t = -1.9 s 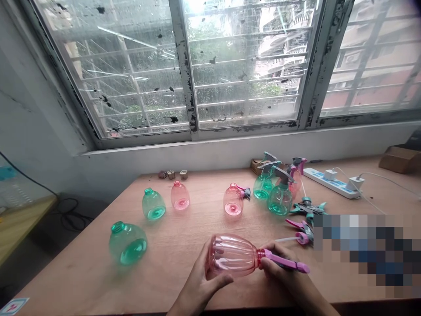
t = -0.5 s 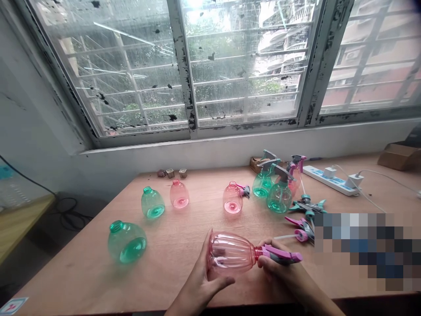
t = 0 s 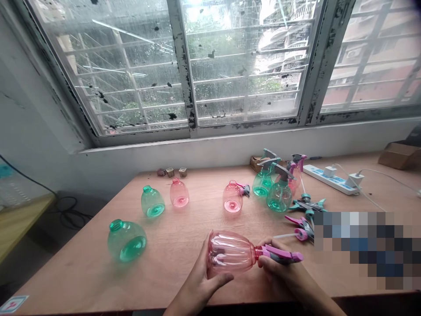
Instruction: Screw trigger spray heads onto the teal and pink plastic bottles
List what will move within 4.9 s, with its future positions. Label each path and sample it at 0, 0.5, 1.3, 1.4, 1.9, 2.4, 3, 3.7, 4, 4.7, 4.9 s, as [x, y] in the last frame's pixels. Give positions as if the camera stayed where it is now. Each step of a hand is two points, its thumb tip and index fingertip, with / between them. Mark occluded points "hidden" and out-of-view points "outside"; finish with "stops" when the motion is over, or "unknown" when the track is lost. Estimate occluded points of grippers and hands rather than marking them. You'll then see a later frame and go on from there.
left hand: [231, 274]/[212, 230] [230, 277]/[212, 230] [231, 277]/[213, 230] [232, 277]/[213, 230] [232, 278]/[213, 231] [231, 270]/[211, 227] [230, 270]/[212, 228] [226, 261]/[219, 232] [225, 261]/[218, 231] [230, 270]/[217, 230] [230, 272]/[218, 230]

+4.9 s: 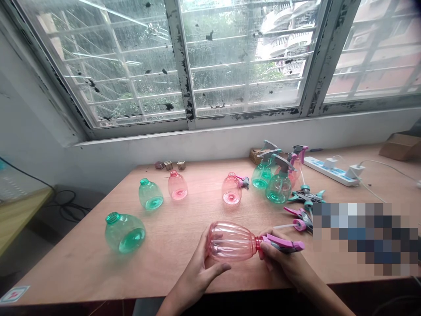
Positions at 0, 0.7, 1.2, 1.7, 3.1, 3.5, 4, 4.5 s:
pink and grey trigger spray head: [282, 244] [282, 249] [290, 254] [296, 259] [291, 255] [292, 252] stops
left hand: [228, 262]/[216, 222] [228, 262]/[213, 220] [233, 264]/[218, 220] [237, 275]/[219, 220] [236, 270]/[212, 217] [232, 264]/[216, 219] [230, 258]/[217, 218] [227, 252]/[219, 218]
right hand: [258, 242]/[263, 251] [257, 248]/[261, 247] [261, 252]/[265, 247] [266, 257]/[268, 248] [261, 254]/[265, 249] [262, 250]/[267, 247] stops

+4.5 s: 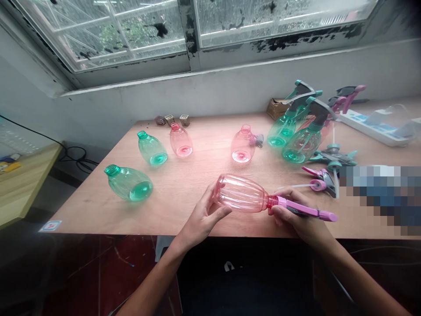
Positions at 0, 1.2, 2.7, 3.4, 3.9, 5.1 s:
left hand: [232, 207]/[224, 175] [230, 204]/[226, 187] [225, 203]/[222, 192] [228, 206]/[224, 187] [227, 203]/[224, 191] [226, 201]/[224, 192]
right hand: [269, 206]/[274, 204] [270, 204]/[275, 202] [266, 208]/[269, 205] [267, 207]/[270, 206] [267, 207]/[269, 204] [277, 198]/[269, 199]

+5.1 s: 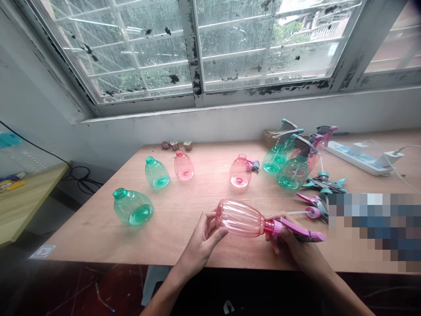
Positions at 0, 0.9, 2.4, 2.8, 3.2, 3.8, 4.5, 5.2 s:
left hand: [227, 227]/[225, 217] [225, 225]/[223, 213] [228, 233]/[224, 218] [230, 233]/[226, 215] [230, 233]/[225, 218] [236, 247]/[219, 205] [236, 245]/[221, 202] [235, 240]/[218, 202]
right hand: [275, 225]/[268, 225] [306, 224]/[260, 222] [313, 227]/[264, 222] [309, 224]/[261, 223] [305, 223]/[263, 221] [278, 226]/[268, 223] [267, 229]/[267, 226] [264, 233]/[268, 235]

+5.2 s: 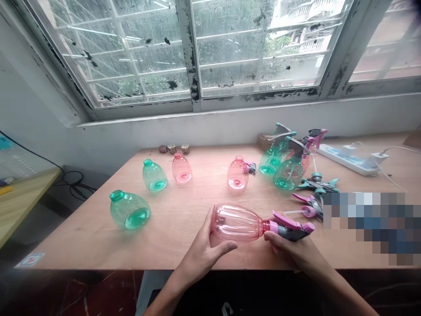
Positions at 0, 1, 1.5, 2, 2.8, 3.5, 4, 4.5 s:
left hand: [234, 240]/[217, 203] [235, 244]/[217, 202] [233, 243]/[216, 203] [233, 240]/[220, 205] [233, 246]/[212, 203] [235, 249]/[213, 202] stops
right hand: [263, 232]/[267, 234] [262, 232]/[265, 239] [262, 232]/[266, 242] [262, 234]/[265, 237] [263, 233]/[273, 242] [263, 236]/[266, 237] [262, 237]/[265, 243] [263, 232]/[264, 245]

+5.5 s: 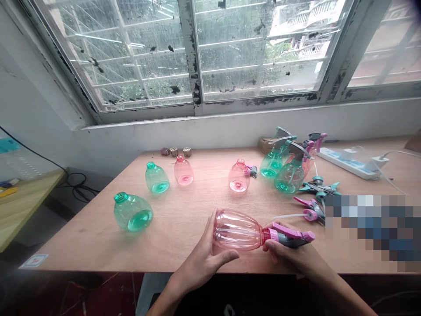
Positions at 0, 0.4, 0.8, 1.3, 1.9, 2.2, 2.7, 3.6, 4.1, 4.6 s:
left hand: [236, 252]/[216, 208] [237, 254]/[216, 207] [234, 248]/[217, 208] [236, 252]/[216, 207] [235, 250]/[216, 208] [235, 248]/[218, 207] [233, 244]/[219, 207] [235, 248]/[219, 207] [232, 242]/[220, 207] [234, 245]/[219, 206]
right hand: [264, 241]/[268, 246] [265, 238]/[267, 243] [264, 238]/[266, 241] [265, 236]/[269, 247] [265, 238]/[269, 246] [265, 235]/[267, 247] [264, 236]/[267, 246] [267, 231]/[267, 240] stops

